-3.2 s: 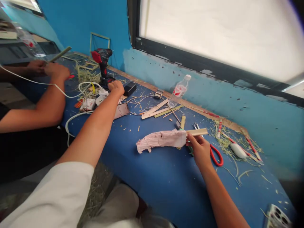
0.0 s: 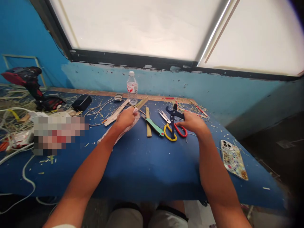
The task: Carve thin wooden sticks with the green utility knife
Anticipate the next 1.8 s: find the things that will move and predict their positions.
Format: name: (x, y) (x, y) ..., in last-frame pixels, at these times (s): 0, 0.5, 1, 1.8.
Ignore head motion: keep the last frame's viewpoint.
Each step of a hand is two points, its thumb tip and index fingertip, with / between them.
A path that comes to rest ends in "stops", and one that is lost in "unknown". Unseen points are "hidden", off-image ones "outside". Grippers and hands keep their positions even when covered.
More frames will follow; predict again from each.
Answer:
flat bamboo strip: (141, 104) (154, 100) (160, 103) (155, 103)
pale pink cloth: (123, 130) (134, 132) (139, 133) (112, 123)
dark blue cutting pliers: (174, 116) (170, 105) (171, 108) (171, 106)
left hand: (136, 114)/(136, 115) (151, 113)/(150, 116) (155, 117)/(155, 119) (143, 109)/(137, 118)
right hand: (175, 124)/(181, 120) (168, 115)/(173, 116) (164, 125)/(160, 114) (170, 120)/(168, 106)

